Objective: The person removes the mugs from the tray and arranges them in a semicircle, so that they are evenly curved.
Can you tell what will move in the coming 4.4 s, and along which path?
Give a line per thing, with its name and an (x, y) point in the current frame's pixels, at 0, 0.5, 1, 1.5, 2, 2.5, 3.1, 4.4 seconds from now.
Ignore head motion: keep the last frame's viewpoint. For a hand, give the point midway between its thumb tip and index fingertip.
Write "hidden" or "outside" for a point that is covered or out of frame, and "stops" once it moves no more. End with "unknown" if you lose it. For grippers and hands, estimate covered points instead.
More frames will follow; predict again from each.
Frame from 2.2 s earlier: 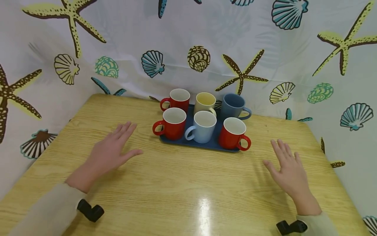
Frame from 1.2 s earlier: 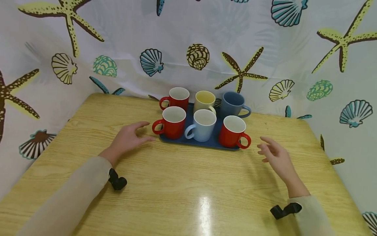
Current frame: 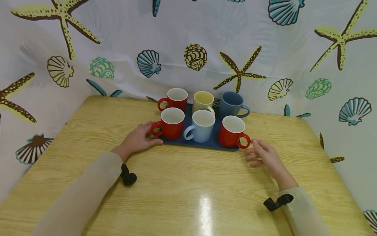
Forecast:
red mug with white interior: (232, 132) (232, 132) (232, 132) (232, 132) (235, 133) (243, 138) (252, 149) (256, 187)
right hand: (235, 139) (229, 139) (229, 138) (231, 139) (234, 140) (243, 145) (253, 158) (261, 193)

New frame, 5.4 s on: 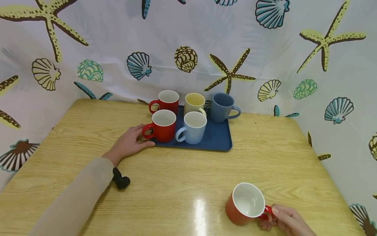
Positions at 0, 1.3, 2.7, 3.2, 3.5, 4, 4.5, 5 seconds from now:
right hand: (250, 203) (258, 189) (237, 130) (231, 122) (228, 118) (226, 114) (224, 111) (221, 109)

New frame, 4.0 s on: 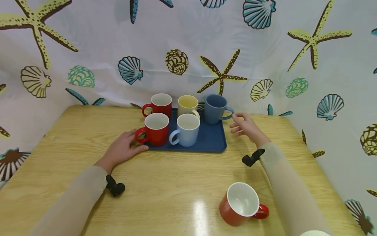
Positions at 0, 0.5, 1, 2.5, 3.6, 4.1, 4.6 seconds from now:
dark blue mug: (215, 109) (215, 109) (215, 109) (217, 110) (220, 121) (218, 129) (215, 142)
right hand: (219, 115) (218, 112) (215, 111) (217, 117) (222, 126) (222, 133) (221, 142)

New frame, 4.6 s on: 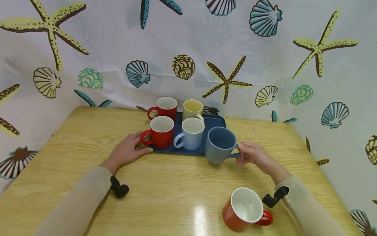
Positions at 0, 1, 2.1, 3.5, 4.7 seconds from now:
dark blue mug: (220, 146) (224, 165) (224, 176) (221, 182) (221, 182)
right hand: (225, 146) (228, 163) (231, 174) (227, 177) (227, 167)

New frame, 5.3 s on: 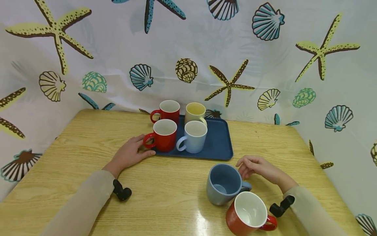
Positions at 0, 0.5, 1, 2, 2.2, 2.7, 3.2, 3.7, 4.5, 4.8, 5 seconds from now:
yellow mug: (195, 113) (195, 113) (195, 113) (195, 113) (195, 113) (195, 113) (195, 113) (195, 113) (203, 118) (205, 120) (207, 122)
right hand: (225, 159) (221, 149) (217, 139) (207, 128) (206, 127) (202, 125) (196, 124) (192, 125) (202, 127) (205, 128) (206, 129)

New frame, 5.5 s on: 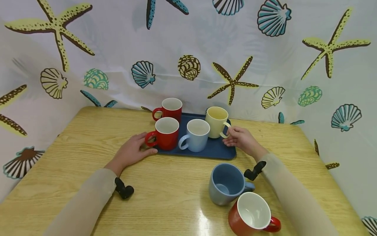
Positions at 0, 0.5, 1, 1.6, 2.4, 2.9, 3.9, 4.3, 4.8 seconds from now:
yellow mug: (216, 122) (222, 125) (225, 134) (223, 144) (211, 155) (207, 159) (203, 165) (202, 167) (200, 168)
right hand: (214, 131) (221, 133) (227, 141) (227, 149) (218, 156) (215, 159) (212, 163) stops

